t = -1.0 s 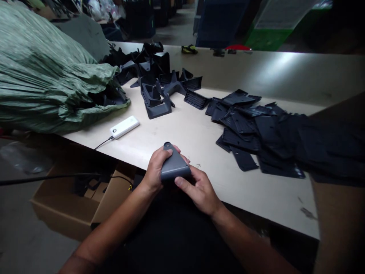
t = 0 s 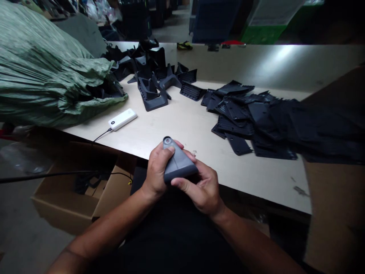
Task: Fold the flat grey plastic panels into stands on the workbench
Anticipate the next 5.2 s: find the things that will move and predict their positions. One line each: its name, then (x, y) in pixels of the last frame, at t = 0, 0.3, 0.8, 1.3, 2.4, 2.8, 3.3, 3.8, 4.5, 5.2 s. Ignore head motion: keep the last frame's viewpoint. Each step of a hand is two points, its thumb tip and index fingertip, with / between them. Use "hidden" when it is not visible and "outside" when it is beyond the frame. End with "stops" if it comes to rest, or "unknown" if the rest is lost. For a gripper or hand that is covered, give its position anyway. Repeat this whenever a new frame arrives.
grey plastic stand with cover panel: (179, 163) (173, 163) (165, 164) (185, 168) (166, 162) (169, 160) (162, 162) (128, 158) hidden hidden
left hand: (174, 146)/(181, 148) (169, 147)/(176, 146) (159, 144)/(164, 144) (163, 143)/(170, 148) (164, 142)/(175, 147) (165, 147)/(169, 146) (145, 140)/(153, 144) (97, 151)/(97, 158) (126, 153)/(128, 154) (135, 132)/(139, 134)
right hand: (172, 180)/(176, 155) (178, 175)/(172, 157) (179, 169)/(171, 159) (193, 155)/(188, 160) (173, 174)/(170, 173) (175, 164)/(167, 152) (172, 161)/(169, 158) (150, 141)/(156, 142) (178, 132)/(183, 135) (180, 131)/(183, 136)

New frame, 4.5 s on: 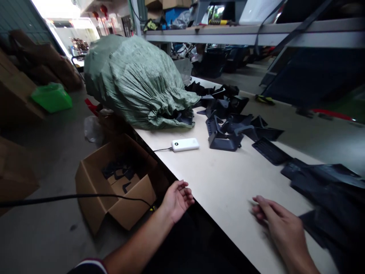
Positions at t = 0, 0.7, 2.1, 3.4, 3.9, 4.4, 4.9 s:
grey U-shaped plastic bracket: hidden hidden (188, 115) (271, 178) (247, 179) (250, 188) (263, 199)
left hand: (182, 181)/(186, 184) (205, 169)/(205, 172) (189, 112)/(185, 114) (261, 199)/(254, 200) (258, 198)/(253, 195) (258, 203)/(262, 202) (244, 195)/(248, 210)
right hand: (255, 197)/(253, 199) (256, 196)/(251, 200) (264, 200)/(252, 203) (286, 183)/(266, 180) (267, 206)/(256, 200) (269, 211)/(269, 194) (310, 198)/(289, 204)

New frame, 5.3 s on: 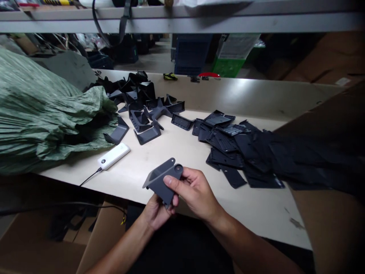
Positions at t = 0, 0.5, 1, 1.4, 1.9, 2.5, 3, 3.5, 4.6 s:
grey U-shaped plastic bracket: (163, 182) (155, 179) (154, 181) (153, 181) (154, 180) (149, 192) (146, 213) (160, 266) outside
left hand: (164, 187)/(169, 201) (158, 184)/(160, 176) (154, 181)/(159, 177) (157, 183)/(155, 176) (156, 183)/(157, 178) (142, 180)/(146, 181) (137, 196)/(147, 185) (161, 239)/(175, 239) outside/(115, 260)
right hand: (165, 177)/(166, 186) (162, 187)/(164, 191) (170, 179)/(163, 175) (171, 175)/(163, 174) (186, 160)/(162, 174) (174, 190)/(167, 192) (229, 161)/(230, 154) (275, 155)/(279, 151) (201, 182)/(190, 176)

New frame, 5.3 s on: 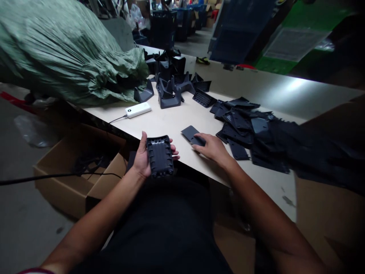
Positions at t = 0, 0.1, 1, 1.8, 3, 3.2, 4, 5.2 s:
grey U-shaped plastic bracket: (160, 156) (160, 152) (165, 137) (164, 147) (170, 146) (171, 140) (155, 145) (160, 146)
flat grey plastic panel with hole: (193, 136) (194, 131) (168, 145) (168, 154) (170, 149) (171, 141) (156, 154) (163, 154)
left hand: (143, 130)/(171, 140) (142, 128)/(167, 134) (156, 123)/(171, 130) (160, 127)/(161, 133) (167, 129)/(157, 144) (161, 128)/(155, 139) (158, 126)/(166, 132) (160, 129)/(163, 135)
right hand: (194, 145)/(194, 136) (194, 141)/(196, 133) (165, 159)/(166, 140) (169, 151)/(167, 146) (173, 134)/(180, 151) (186, 123)/(185, 133) (162, 160)/(163, 162) (158, 157)/(159, 143)

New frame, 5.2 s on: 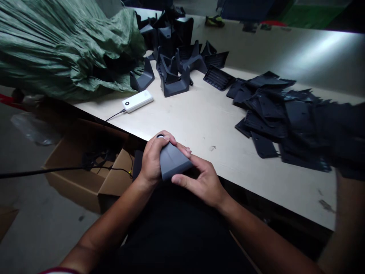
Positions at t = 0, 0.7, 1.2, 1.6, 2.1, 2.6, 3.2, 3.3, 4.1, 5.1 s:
grey U-shaped plastic bracket: (172, 161) (165, 163) (168, 146) (177, 146) (170, 122) (156, 118) (152, 124) (153, 123) (157, 110) (154, 113)
flat grey plastic panel with hole: (177, 172) (171, 170) (173, 154) (168, 141) (163, 129) (160, 121) (153, 129) (154, 128) (159, 121) (157, 122)
left hand: (170, 137)/(175, 144) (160, 136)/(164, 143) (143, 131)/(141, 151) (162, 149)/(156, 164) (153, 127)/(154, 138) (138, 113)/(134, 120) (139, 120)/(132, 127) (141, 120)/(134, 128) (151, 86)/(163, 96) (149, 85)/(153, 95)
right hand: (171, 178)/(169, 152) (182, 164)/(176, 157) (194, 157)/(195, 140) (191, 146)/(184, 147) (179, 122)/(178, 127) (174, 110)/(173, 116) (170, 112)/(172, 113) (169, 111)/(167, 116) (157, 125)/(157, 122) (155, 123)/(160, 125)

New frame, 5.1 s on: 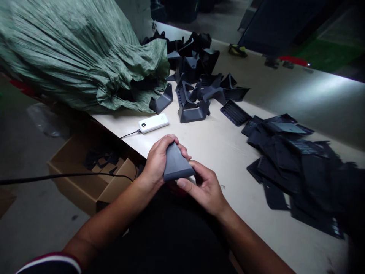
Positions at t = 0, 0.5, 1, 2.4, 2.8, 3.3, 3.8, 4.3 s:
grey U-shaped plastic bracket: (177, 164) (185, 172) (117, 142) hidden hidden hidden hidden hidden
flat grey plastic panel with hole: (179, 175) (192, 183) (117, 142) hidden hidden hidden hidden hidden
grey U-shaped plastic bracket: (161, 101) (161, 101) (161, 101) (161, 101) (167, 99) (188, 85) (220, 136) (213, 162)
left hand: (176, 135)/(177, 142) (170, 145)/(173, 152) (93, 146)/(94, 153) (166, 110)/(163, 110) (167, 100)/(163, 102) (194, 96)/(187, 102) (196, 131)/(196, 148) (194, 158)/(198, 171)
right hand: (178, 179)/(180, 175) (194, 166)/(188, 164) (202, 151)/(199, 152) (208, 153)/(205, 160) (210, 153)/(206, 160) unknown

